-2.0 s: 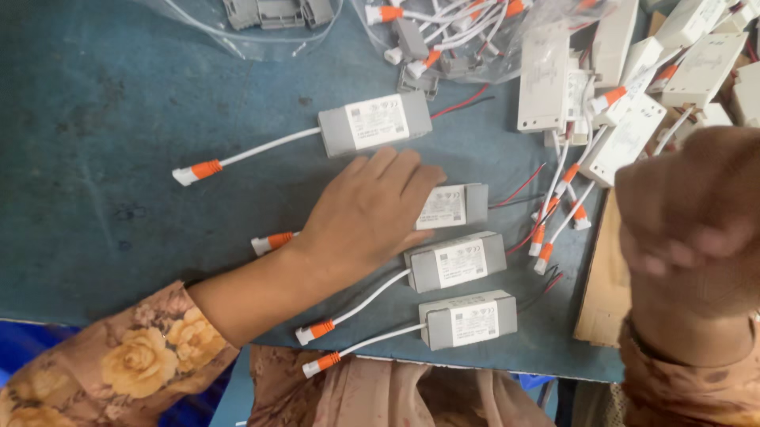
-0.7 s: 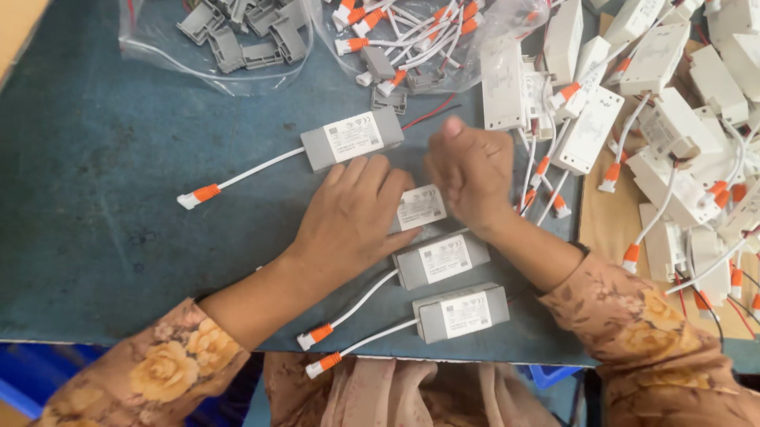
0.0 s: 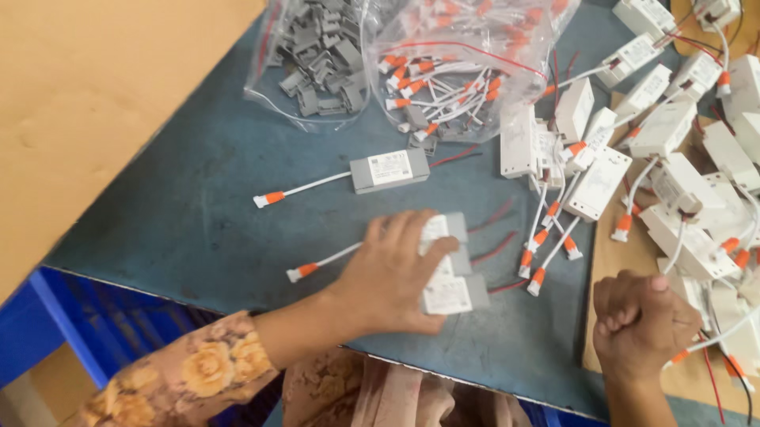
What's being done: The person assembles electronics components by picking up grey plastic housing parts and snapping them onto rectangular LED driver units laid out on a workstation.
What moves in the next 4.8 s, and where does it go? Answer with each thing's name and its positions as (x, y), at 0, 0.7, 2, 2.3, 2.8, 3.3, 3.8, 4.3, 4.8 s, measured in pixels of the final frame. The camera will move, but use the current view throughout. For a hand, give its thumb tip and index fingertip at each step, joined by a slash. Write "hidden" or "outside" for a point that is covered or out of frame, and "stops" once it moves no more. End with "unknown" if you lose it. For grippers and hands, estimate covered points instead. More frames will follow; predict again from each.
LED driver with grey end caps: (389, 170) (329, 207) (119, 157) hidden hidden hidden hidden hidden hidden
LED driver with grey end caps: (437, 229) (345, 236) (153, 172) stops
LED driver with grey end caps: (443, 262) (354, 265) (181, 201) stops
LED driver with grey end caps: (451, 295) (373, 295) (263, 211) (165, 142) (137, 138) (122, 158) stops
white LED driver: (517, 140) (517, 140) (517, 140) (517, 140) (517, 140) (517, 140) (469, 141) (382, 217) (379, 199)
white LED driver: (593, 139) (593, 139) (593, 139) (593, 139) (593, 139) (568, 152) (540, 167) (491, 244) (480, 258)
white LED driver: (597, 184) (597, 184) (597, 184) (597, 184) (597, 184) (593, 195) (526, 238) (483, 315) (483, 315)
left hand: (439, 318)/(453, 240) (359, 324)/(363, 216) (256, 238)/(252, 207) (148, 165)/(122, 148) (205, 194)/(185, 168) (460, 246)/(470, 215) (496, 204)/(517, 171) (375, 225)/(372, 195) (366, 220)/(367, 181)
right hand: (663, 279)/(629, 326) (562, 270)/(553, 303) (515, 291)/(521, 303) (519, 290)/(523, 300) (546, 279)/(557, 290) (579, 204)/(590, 163) (521, 236)/(539, 194) (552, 265)/(546, 238) (531, 264)/(499, 236)

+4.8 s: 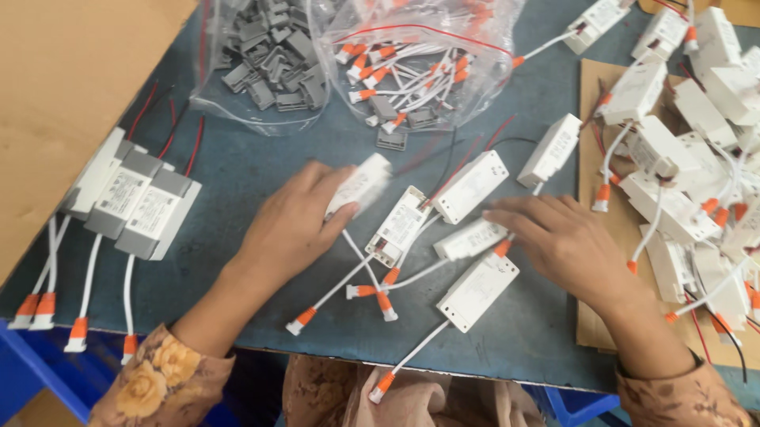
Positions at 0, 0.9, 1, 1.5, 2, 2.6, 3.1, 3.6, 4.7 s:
white LED driver: (399, 225) (394, 217) (390, 220) (389, 187) stops
white LED driver: (473, 237) (444, 261) (441, 260) (416, 256) (409, 229) (408, 211) stops
white LED driver: (471, 186) (471, 186) (471, 186) (476, 177) (578, 296) (467, 280) (410, 233) stops
white LED driver: (479, 291) (479, 291) (479, 291) (479, 291) (479, 291) (514, 323) (478, 302) (461, 306) (440, 273)
white LED driver: (550, 151) (550, 151) (550, 151) (550, 151) (550, 151) (550, 151) (550, 151) (550, 151) (621, 227)
left hand: (351, 208)/(349, 169) (415, 312)/(421, 256) (413, 307)/(417, 255) (393, 291)/(379, 251) (391, 265)/(359, 229) (438, 303)/(436, 269) (354, 252)/(354, 223) (387, 293)/(398, 272) (345, 283)/(348, 258)
right hand: (526, 238)/(490, 212) (500, 252)/(480, 220) (499, 235)/(475, 205) (500, 195)/(479, 156) (617, 306)/(603, 261) (526, 341)/(513, 298) (499, 311)/(492, 279) (472, 281)/(483, 266) (631, 225)/(612, 198)

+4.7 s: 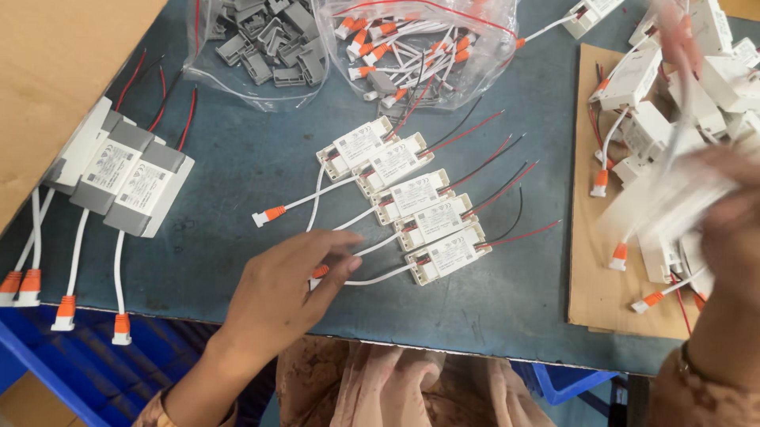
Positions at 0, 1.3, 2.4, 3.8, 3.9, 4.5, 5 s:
white LED driver: (449, 254) (451, 251) (438, 235) stops
white LED driver: (659, 202) (458, 285) (460, 285) (444, 266) stops
handful of grey plastic caps: (273, 42) (283, 17) (347, 214) (392, 273) (386, 269) (349, 290) (354, 291)
grey plastic end cap: hidden hidden hidden (542, 212) (546, 223) (538, 220) (599, 230)
left hand: (352, 262)/(355, 236) (325, 54)/outside (312, 172)/(347, 155) (416, 303)/(418, 292) (415, 299)/(413, 284) (380, 314)/(371, 294) (381, 308)/(373, 293)
right hand: (637, 211)/(618, 185) (469, 305)/(469, 247) (473, 277)/(479, 245) (532, 223)/(541, 199) (539, 233)/(538, 204) (533, 241)/(549, 206) (588, 249)/(597, 213)

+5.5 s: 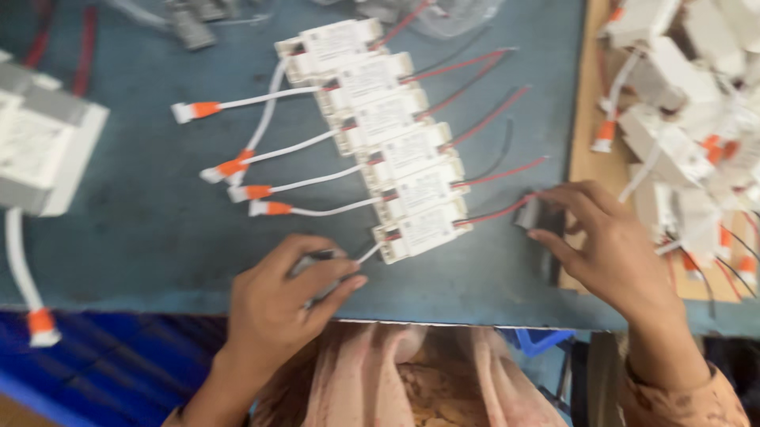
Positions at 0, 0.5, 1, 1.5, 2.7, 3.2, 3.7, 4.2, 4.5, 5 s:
white LED driver: (419, 192) (419, 192) (419, 192) (419, 192) (419, 192) (419, 192) (424, 204) (418, 204) (422, 207) (433, 204)
white LED driver: (423, 230) (410, 241) (410, 243) (437, 253) (459, 256) stops
handful of grey plastic caps: (316, 270) (326, 248) (341, 246) (372, 260) (360, 282) (377, 294) (317, 213) (322, 212) (328, 217) hidden
grey plastic end cap: (531, 213) (411, 242) (415, 242) (431, 257) (446, 266) stops
grey plastic end cap: hidden hidden hidden hidden (400, 240) (417, 293) (399, 214) (394, 213) (399, 217) (431, 205)
left hand: (357, 280)/(347, 267) (359, 270)/(351, 256) (367, 269)/(362, 261) (392, 285)/(387, 276) (346, 250)/(391, 217) (401, 287)/(411, 275) (353, 226)/(346, 219) (356, 225)/(346, 216) (367, 235)/(355, 219) (400, 241)/(381, 208)
right hand: (536, 241)/(541, 199) (427, 270)/(406, 227) (425, 266)/(395, 229) (446, 274)/(432, 243) (418, 257)/(418, 222) (422, 325)/(413, 265) (406, 236)/(392, 187) (408, 242)/(386, 199) (414, 243)/(393, 201) (433, 235)/(425, 183)

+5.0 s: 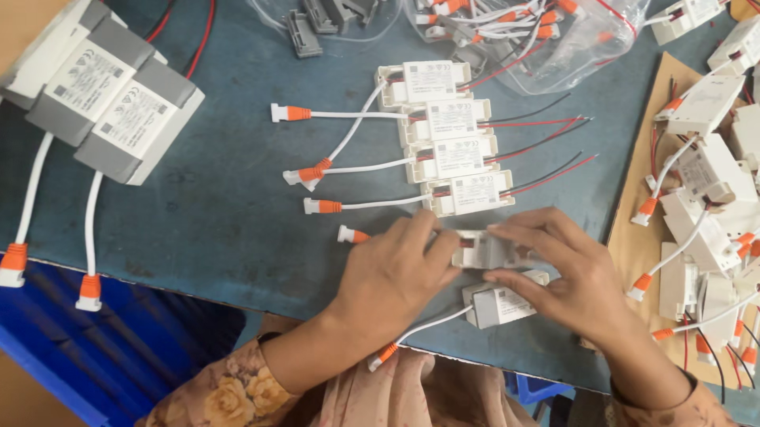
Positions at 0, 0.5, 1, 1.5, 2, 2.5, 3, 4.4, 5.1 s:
white LED driver: (469, 192) (469, 192) (469, 192) (469, 192) (469, 192) (469, 192) (469, 192) (478, 223) (483, 220)
white LED driver: (494, 248) (489, 254) (489, 256) (498, 256) (503, 260) (510, 268) (518, 277) stops
handful of grey plastic caps: hidden hidden hidden (418, 256) (390, 254) (414, 289) (425, 288) (400, 204) (396, 205)
grey plastic end cap: (498, 250) (473, 258) (466, 261) (494, 284) stops
grey plastic end cap: hidden hidden hidden hidden hidden (440, 271) (453, 247) (486, 225) (458, 222)
left hand: (456, 277)/(448, 243) (438, 266)/(433, 241) (440, 265)/(432, 247) (435, 262)/(428, 247) (432, 265)/(428, 234) (432, 272)/(455, 244) (431, 267)/(462, 240) (427, 231)/(419, 213) (421, 227)/(414, 218)
right hand: (490, 279)/(495, 227) (472, 285)/(471, 235) (469, 282)/(465, 240) (513, 271)/(517, 274) (540, 235)/(538, 265) (450, 289)/(439, 255) (472, 268)/(473, 244) (493, 249)/(484, 199) (464, 248)/(462, 208)

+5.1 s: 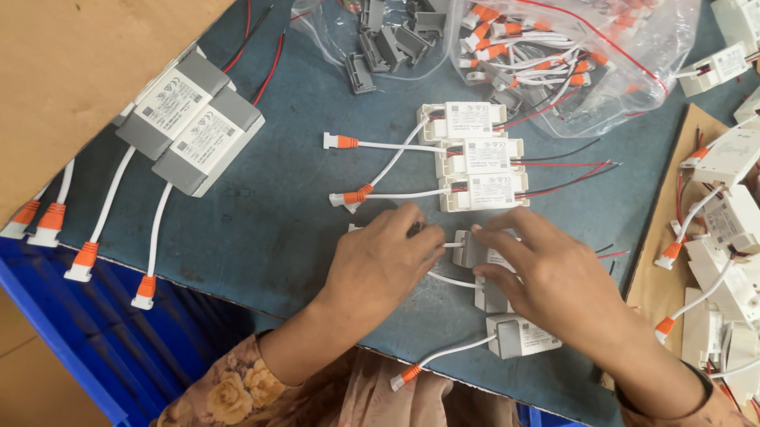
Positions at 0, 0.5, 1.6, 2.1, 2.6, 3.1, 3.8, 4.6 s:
white LED driver: (484, 190) (484, 190) (484, 190) (484, 190) (489, 192) (492, 213) (488, 212) (501, 208)
white LED driver: (496, 247) (503, 252) (508, 260) stops
handful of grey plastic caps: (416, 230) (422, 238) (427, 272) (417, 267) (403, 212) (405, 203) (405, 200) (380, 220)
grey plastic end cap: (474, 248) (486, 258) stops
grey plastic end cap: hidden hidden (460, 252) (467, 284) (489, 191) (471, 216) (463, 215) hidden
left hand: (439, 252)/(432, 243) (435, 257)/(433, 250) (425, 245)/(458, 230) (452, 277)/(467, 259) (438, 215)/(435, 192) (435, 222)/(426, 212) (430, 221)/(424, 212) (415, 199)/(411, 183)
right hand: (479, 273)/(478, 235) (505, 247)/(516, 261) (464, 259)/(475, 229) (478, 312)/(482, 283) (481, 224)/(489, 176) (475, 242)/(467, 193) (465, 241)/(453, 194) (473, 146)/(483, 189)

